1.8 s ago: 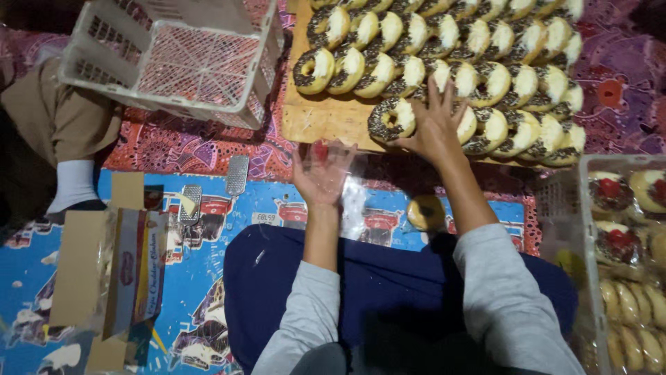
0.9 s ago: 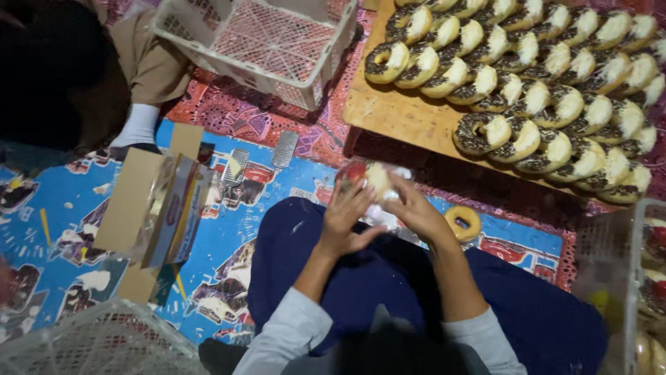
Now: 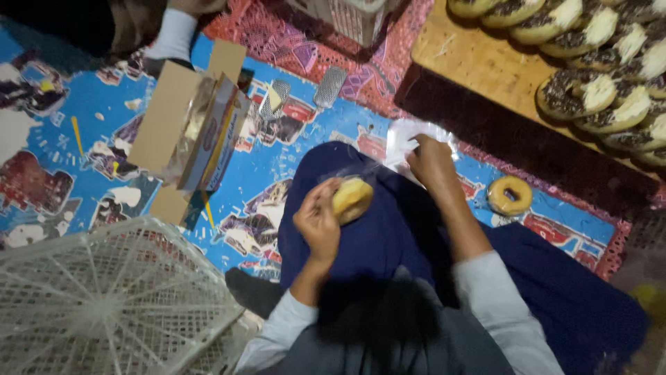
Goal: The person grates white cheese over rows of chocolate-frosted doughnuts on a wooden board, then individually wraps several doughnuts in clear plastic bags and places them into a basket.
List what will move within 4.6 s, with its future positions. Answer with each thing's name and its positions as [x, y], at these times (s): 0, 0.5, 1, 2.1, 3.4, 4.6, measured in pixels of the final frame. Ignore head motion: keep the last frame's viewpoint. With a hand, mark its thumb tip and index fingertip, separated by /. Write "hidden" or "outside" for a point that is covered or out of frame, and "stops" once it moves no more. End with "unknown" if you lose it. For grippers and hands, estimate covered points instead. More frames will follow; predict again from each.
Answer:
chocolate and cheese doughnut: [352, 199] [359, 207] [361, 194] [506, 162] hidden hidden
clear plastic bag with red logo: [352, 193] [359, 202] [361, 192] [505, 164] hidden hidden
clear plastic bag with red logo: hidden hidden hidden hidden [420, 146] [485, 146]
left hand: [327, 187]/[332, 178] [320, 173]/[344, 174] [345, 200]/[339, 213] [496, 167]/[495, 161] [429, 128]/[423, 123] [486, 134]/[483, 131]
right hand: [401, 153]/[404, 135] [379, 176]/[358, 177] [385, 201]/[389, 208] [552, 185]/[551, 173] outside [508, 157]/[507, 149]

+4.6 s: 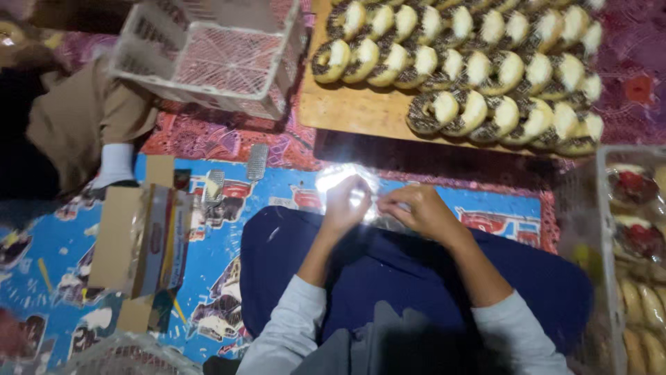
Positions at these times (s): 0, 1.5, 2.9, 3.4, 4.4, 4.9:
chocolate and cheese doughnut: [432, 112] [385, 160] [283, 286] [273, 287] [280, 276] [282, 242]
clear plastic bag with red logo: [366, 200] [365, 150] [277, 283] [268, 280] [276, 271] [281, 240]
left hand: [368, 188]/[365, 186] [341, 144]/[339, 136] [260, 270]/[269, 265] [258, 263]/[268, 257] [255, 256]/[268, 253] [268, 257]/[270, 267]
right hand: [382, 206]/[379, 199] [390, 191]/[409, 150] [306, 276]/[299, 261] [289, 277]/[286, 272] [295, 240]/[285, 244] [313, 236]/[321, 241]

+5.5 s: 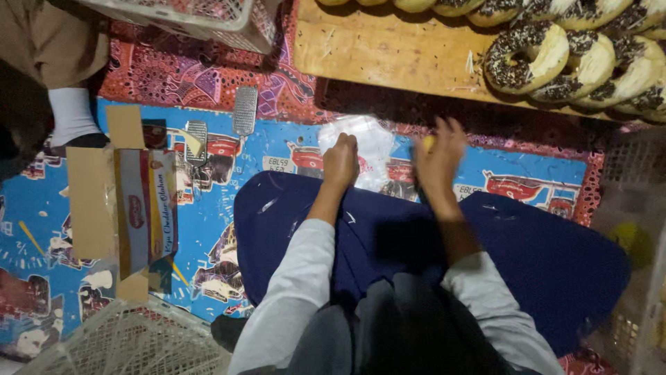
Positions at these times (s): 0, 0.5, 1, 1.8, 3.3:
chocolate and cheese doughnut: [526, 57] [526, 57] [526, 57] [407, 96] [295, 253]
clear plastic bag with red logo: [360, 149] [360, 149] [404, 125] [395, 93] [300, 238]
left hand: [356, 148]/[355, 146] [337, 134]/[330, 119] [383, 104]/[375, 102] [373, 108]/[375, 82] [255, 228]/[275, 221]
right hand: [416, 140]/[441, 120] [381, 152]/[378, 136] [431, 135]/[439, 132] [387, 130]/[427, 81] [307, 213]/[293, 218]

